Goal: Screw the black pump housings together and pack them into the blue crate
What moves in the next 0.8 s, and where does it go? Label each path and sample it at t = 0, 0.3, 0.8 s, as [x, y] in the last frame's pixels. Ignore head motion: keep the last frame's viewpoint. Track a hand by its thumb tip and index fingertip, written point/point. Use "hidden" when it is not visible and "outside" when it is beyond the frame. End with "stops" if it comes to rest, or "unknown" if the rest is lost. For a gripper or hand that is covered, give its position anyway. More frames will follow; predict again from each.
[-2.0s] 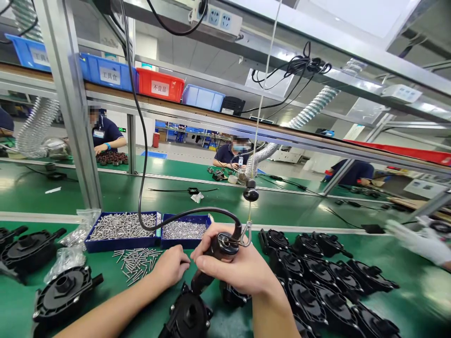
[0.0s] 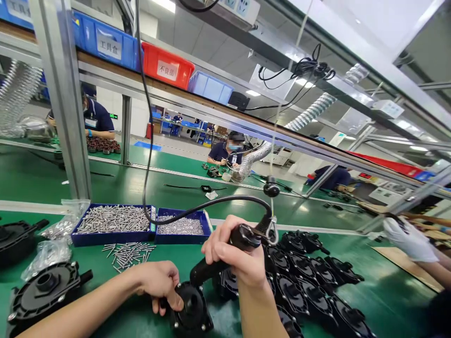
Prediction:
black electric screwdriver: [222, 255] [209, 254] [200, 252]
black pump housing: [190, 310] [188, 307] [185, 297]
left hand: [176, 319]/[175, 291] [179, 318]/[174, 304] [180, 317]/[174, 304]
right hand: [215, 248]/[223, 244] [196, 245]/[205, 242] [184, 250]/[192, 243]

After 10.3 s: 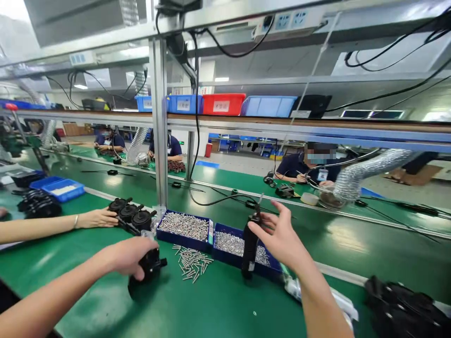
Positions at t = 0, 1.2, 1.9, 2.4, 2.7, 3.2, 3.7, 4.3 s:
black electric screwdriver: [251, 246] [316, 247] [313, 251] [295, 251] [273, 254] [263, 258] [265, 254] [259, 255]
black pump housing: [147, 268] outside outside [251, 334] [248, 323] [249, 321] [246, 319] [246, 318]
left hand: [138, 273]/[160, 248] [244, 299]/[243, 308] [255, 314]/[236, 314] [250, 326]/[236, 305] [247, 310]/[236, 295] [244, 316]/[235, 298] [236, 313]/[231, 296] [241, 316]/[229, 299]
right hand: [249, 220]/[268, 203] [295, 222]/[303, 227] [285, 227]/[294, 227] [278, 233]/[286, 227] [259, 240]/[267, 232] [249, 247]/[257, 239] [253, 242]/[262, 237] [247, 240]/[255, 236]

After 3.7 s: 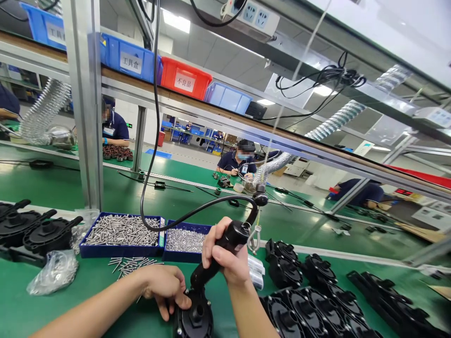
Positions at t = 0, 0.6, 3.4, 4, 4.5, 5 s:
black electric screwdriver: [218, 253] [212, 255] [224, 266] [221, 263] [220, 261] [216, 257]
black pump housing: [195, 318] [194, 317] [185, 314] [185, 314] [185, 315] [186, 319]
left hand: [186, 320]/[181, 299] [190, 320]/[178, 304] [177, 276]/[180, 282] [173, 295]/[166, 296] [180, 296]/[162, 300] [182, 320]/[164, 302]
right hand: [213, 250]/[219, 240] [207, 249]/[212, 239] [213, 280]/[218, 260] [213, 280]/[217, 261] [210, 276]/[213, 259] [205, 254]/[210, 244]

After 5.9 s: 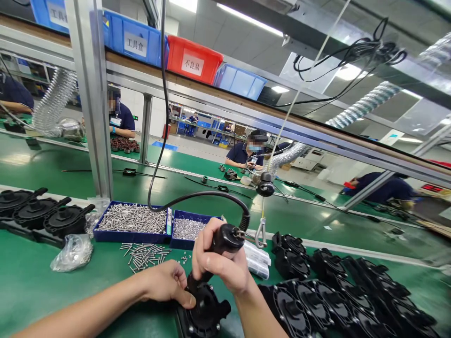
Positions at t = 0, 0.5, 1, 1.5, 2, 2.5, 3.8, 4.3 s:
black electric screwdriver: [215, 254] [215, 256] [220, 262] [223, 250] [223, 246] [226, 250] [228, 250] [230, 252]
black pump housing: hidden hidden [202, 321] [209, 312] [210, 308] [213, 309] [215, 310] [220, 312]
right hand: [200, 260]/[207, 246] [203, 265]/[208, 247] [210, 277]/[213, 254] [203, 239]/[208, 236] [202, 230]/[211, 229] [203, 245]/[211, 237] [206, 255]/[210, 245] [212, 262]/[214, 247]

